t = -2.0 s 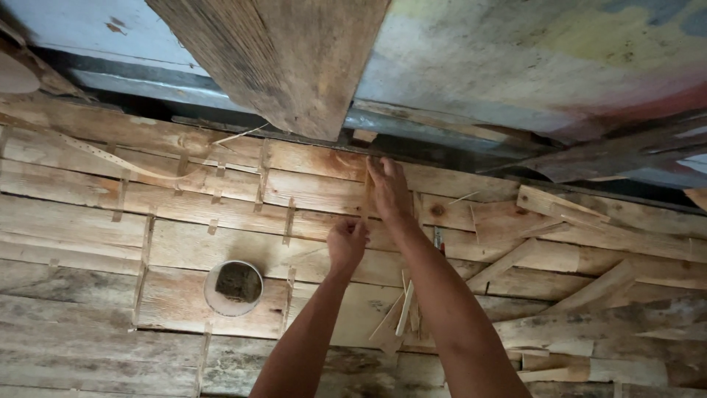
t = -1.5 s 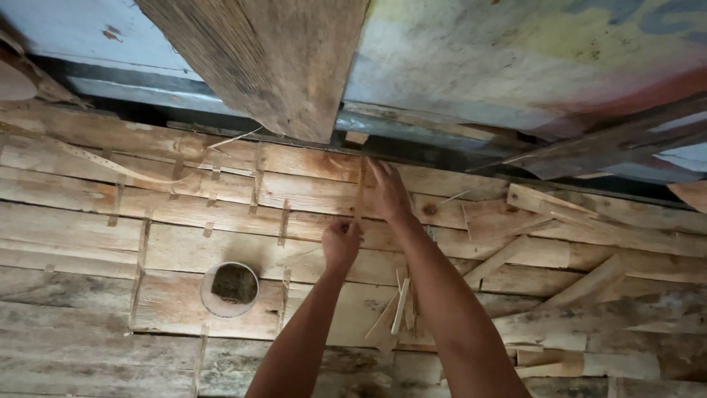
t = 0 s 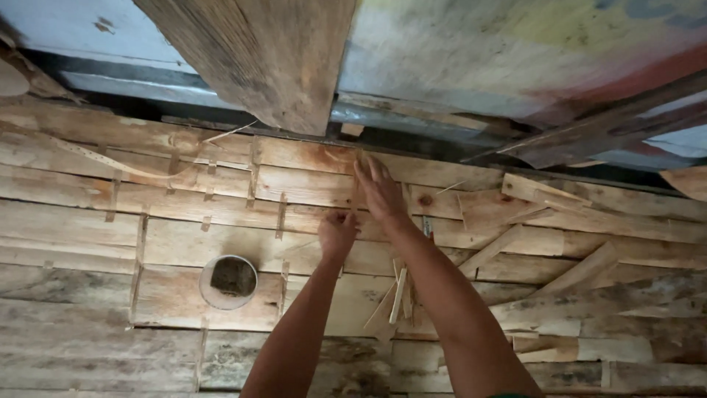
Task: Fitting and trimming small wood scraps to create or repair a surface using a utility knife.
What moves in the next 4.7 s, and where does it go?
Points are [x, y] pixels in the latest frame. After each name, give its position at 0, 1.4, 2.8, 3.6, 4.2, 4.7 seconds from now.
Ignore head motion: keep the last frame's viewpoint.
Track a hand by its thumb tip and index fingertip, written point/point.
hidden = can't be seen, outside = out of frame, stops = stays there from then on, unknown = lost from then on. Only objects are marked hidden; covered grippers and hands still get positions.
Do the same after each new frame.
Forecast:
left hand: [353, 215]/[353, 219] [352, 214]/[354, 220] [370, 216]/[365, 216] [341, 181]/[339, 166] [342, 183]/[340, 163] [343, 186]/[344, 179]
right hand: [372, 188]/[357, 163] [363, 192]/[350, 170] [349, 183]/[368, 177] [361, 179]/[380, 181] [355, 167]/[374, 174] [357, 165]/[378, 176]

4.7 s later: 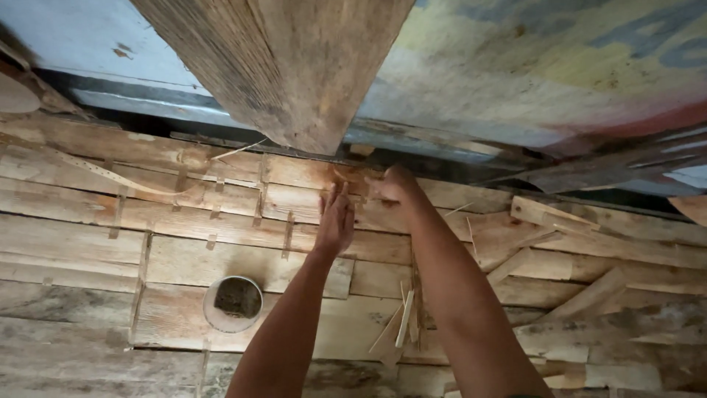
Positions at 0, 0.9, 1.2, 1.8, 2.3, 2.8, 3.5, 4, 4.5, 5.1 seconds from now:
short strip of brown paper tape: hidden hidden hidden hidden hidden [343, 276] [346, 301] [350, 299] [353, 296] [355, 278]
left hand: [351, 206]/[351, 198] [352, 207]/[346, 182] [352, 208]/[346, 183] [345, 203]/[344, 183] [350, 204]/[343, 185] [340, 279]/[340, 278] [342, 302]/[337, 307] [345, 312]/[339, 313] [347, 310]/[339, 313] [345, 287]/[339, 281]
right hand: [363, 183]/[384, 194] [362, 172]/[381, 188] [363, 174]/[384, 195] [360, 201]/[374, 193] [360, 205]/[374, 193] [360, 213]/[374, 204] [347, 304]/[347, 288] [355, 294]/[355, 284] [363, 285]/[364, 283] [355, 269]/[358, 264]

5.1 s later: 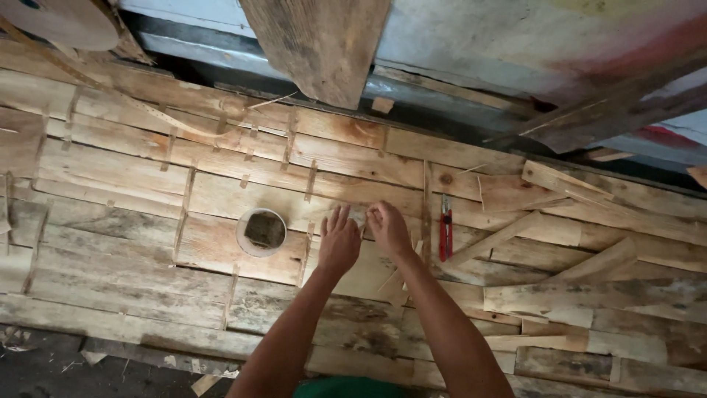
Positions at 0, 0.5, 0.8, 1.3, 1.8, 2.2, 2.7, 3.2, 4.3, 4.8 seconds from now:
short strip of brown paper tape: [367, 221] hidden hidden hidden [364, 196] [360, 188] [357, 186] [358, 186] [359, 188] [367, 194]
left hand: [357, 230]/[352, 225] [353, 227]/[350, 221] [352, 230]/[352, 211] [355, 223]/[353, 209] [353, 207]/[348, 196] [354, 205]/[353, 207] [353, 203]/[351, 204] stops
right hand: [368, 213]/[371, 209] [368, 219]/[370, 216] [367, 220]/[368, 207] [366, 210]/[367, 205] [370, 189]/[374, 193] [362, 173]/[365, 173] [360, 169]/[363, 170] [362, 163]/[371, 163] [364, 177]/[374, 173] [367, 191]/[376, 187]

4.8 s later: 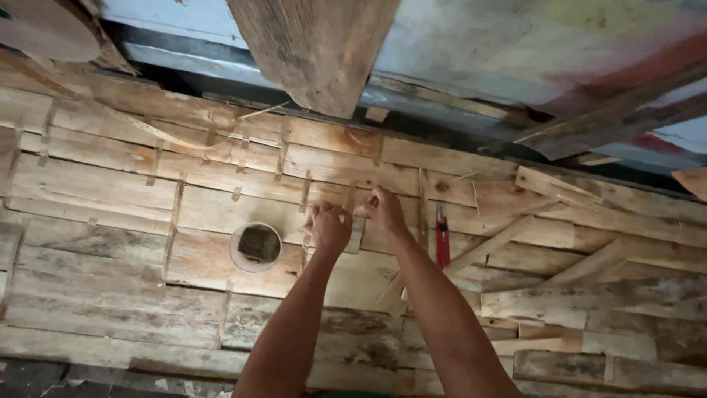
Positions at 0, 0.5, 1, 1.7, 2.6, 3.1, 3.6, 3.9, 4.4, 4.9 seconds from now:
left hand: [347, 215]/[345, 216] [346, 215]/[343, 214] [348, 217]/[345, 218] [371, 238]/[369, 223] [365, 240]/[363, 213] [366, 240]/[363, 219] [356, 243]/[354, 225] [353, 235]/[350, 234] [355, 251]/[358, 239] [358, 244]/[361, 230]
right hand: [362, 205]/[371, 201] [359, 198]/[365, 199] [347, 194]/[359, 190] [348, 194]/[373, 193] [351, 195]/[376, 199] [353, 187]/[379, 195] [359, 181]/[376, 191] [372, 205]/[376, 199] [375, 252]/[382, 234] [381, 252]/[381, 233]

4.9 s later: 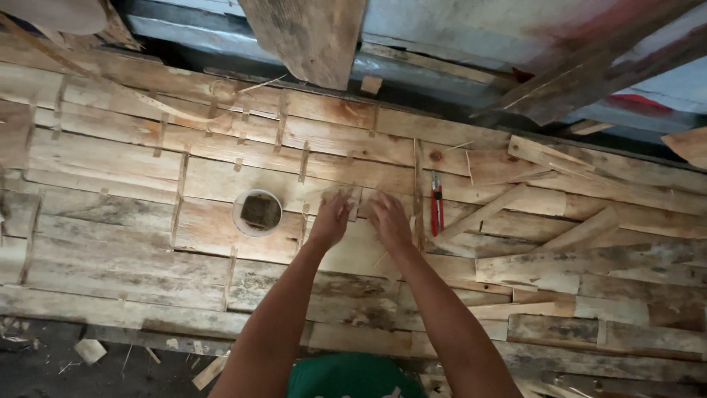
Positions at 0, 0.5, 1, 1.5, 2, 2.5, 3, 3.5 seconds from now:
short strip of brown paper tape: hidden [359, 241] [336, 248] [287, 219] [283, 208] stops
left hand: [349, 209]/[352, 195] [357, 243]/[358, 238] [331, 254]/[330, 253] [277, 224]/[278, 220] [273, 215]/[274, 212] [285, 211]/[273, 206] [279, 221]/[272, 205] [281, 217]/[268, 211]
right hand: [372, 217]/[371, 199] [363, 240]/[360, 237] [342, 245]/[346, 245] [294, 216]/[299, 212] [286, 204]/[291, 201] [283, 207]/[299, 196] [284, 215]/[304, 199] [285, 208]/[307, 202]

